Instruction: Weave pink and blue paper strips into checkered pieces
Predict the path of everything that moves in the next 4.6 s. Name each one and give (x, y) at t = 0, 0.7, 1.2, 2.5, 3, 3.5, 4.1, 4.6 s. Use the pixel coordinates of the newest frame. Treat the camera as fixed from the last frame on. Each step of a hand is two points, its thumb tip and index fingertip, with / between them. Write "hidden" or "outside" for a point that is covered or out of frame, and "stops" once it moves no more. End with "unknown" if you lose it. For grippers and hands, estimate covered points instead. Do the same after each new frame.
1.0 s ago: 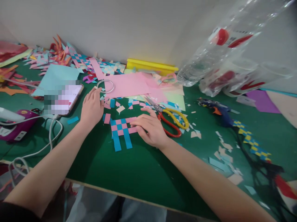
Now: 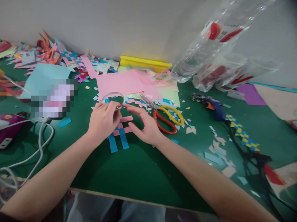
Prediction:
thin roll of tape: (113, 101) (119, 102) (121, 106) (107, 86) (112, 90) stops
small white piece of tape: hidden hidden (129, 117) (124, 116) (131, 117) (129, 117) (128, 117) (132, 153)
left hand: (117, 110)/(119, 108) (125, 114)/(127, 110) (127, 118)/(127, 118) (108, 104)/(114, 93) (117, 109)/(122, 109) (127, 119)/(127, 119) (125, 116)/(124, 118) (122, 127)/(125, 127)
right hand: (130, 124)/(126, 109) (130, 122)/(132, 110) (132, 118)/(133, 114) (132, 118)/(127, 120) (133, 115)/(134, 117) (131, 117)/(134, 117) (130, 117)/(130, 120) (132, 152)/(130, 149)

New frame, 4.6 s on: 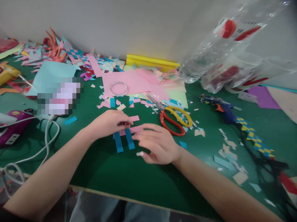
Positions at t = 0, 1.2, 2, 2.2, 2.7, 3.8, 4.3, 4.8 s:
small white piece of tape: (140, 154) (143, 161) hidden hidden hidden hidden hidden hidden
left hand: (128, 126)/(131, 127) (127, 129)/(130, 129) (127, 133)/(129, 130) (128, 132)/(130, 130) (125, 131)/(129, 130) (125, 130)/(129, 129) (125, 130)/(130, 130) (130, 147)/(136, 127)
right hand: (140, 153)/(138, 150) (145, 160)/(141, 159) (130, 134)/(131, 136) (131, 134)/(130, 135) (135, 137)/(131, 137) (130, 134)/(128, 133) (131, 135)/(129, 136) (130, 135)/(128, 136)

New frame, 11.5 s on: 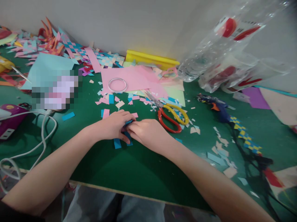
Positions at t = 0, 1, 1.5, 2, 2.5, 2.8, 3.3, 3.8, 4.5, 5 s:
left hand: (131, 143)/(135, 123) (132, 143)/(133, 125) (131, 144)/(133, 125) (135, 131)/(129, 122) (130, 121)/(123, 122) (131, 123)/(122, 124) (130, 118)/(126, 119) (125, 124)/(126, 125) (126, 129)/(125, 124) (127, 131)/(124, 125)
right hand: (130, 131)/(132, 131) (131, 124)/(133, 128) (132, 124)/(134, 128) (129, 127)/(131, 124) (153, 105)/(146, 102) (145, 112)/(144, 109) (131, 133)/(128, 131) (130, 137)/(128, 135) (130, 155)/(136, 145) (130, 153)/(134, 147)

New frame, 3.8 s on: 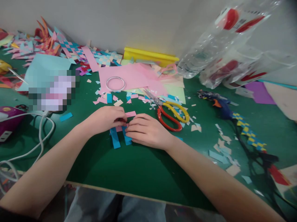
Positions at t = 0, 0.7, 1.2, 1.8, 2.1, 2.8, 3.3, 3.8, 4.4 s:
pink and blue woven paper piece: (120, 127) (120, 128) (120, 128) (120, 127) (119, 124) (120, 128) (130, 108) (130, 108) (132, 104)
left hand: (124, 123)/(124, 124) (124, 128)/(123, 123) (126, 130)/(122, 124) (128, 125)/(124, 122) (120, 105)/(118, 109) (114, 98)/(116, 103) (126, 107)/(125, 105) (126, 102)/(125, 101) (122, 100)/(121, 99)
right hand: (129, 137)/(126, 135) (128, 156)/(134, 145) (128, 153)/(132, 147) (129, 155)/(135, 157) (130, 124)/(127, 116) (131, 123)/(130, 112) (142, 112)/(146, 104) (141, 110)/(140, 111) (144, 107)/(142, 109)

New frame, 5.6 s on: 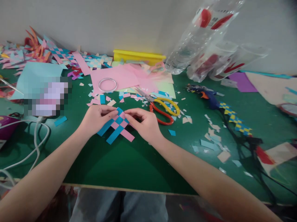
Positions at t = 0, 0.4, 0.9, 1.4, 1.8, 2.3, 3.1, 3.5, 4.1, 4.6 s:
pink and blue woven paper piece: (119, 121) (120, 123) (121, 121) (120, 123) (120, 123) (119, 122) (120, 124) (120, 125) (136, 108) (129, 115)
left hand: (118, 112)/(119, 111) (121, 114)/(122, 112) (121, 113)/(121, 108) (120, 114)/(122, 112) (121, 115)/(122, 112) (119, 113)/(121, 111) (121, 114)/(122, 114) (122, 116)/(123, 116) (101, 92)/(117, 101) (121, 120)/(128, 114)
right hand: (125, 116)/(123, 114) (123, 119)/(125, 116) (124, 119)/(127, 115) (124, 119)/(127, 117) (121, 122)/(126, 115) (123, 120)/(127, 117) (124, 118)/(126, 117) (124, 117)/(126, 117) (145, 102)/(143, 105) (136, 107)/(136, 109)

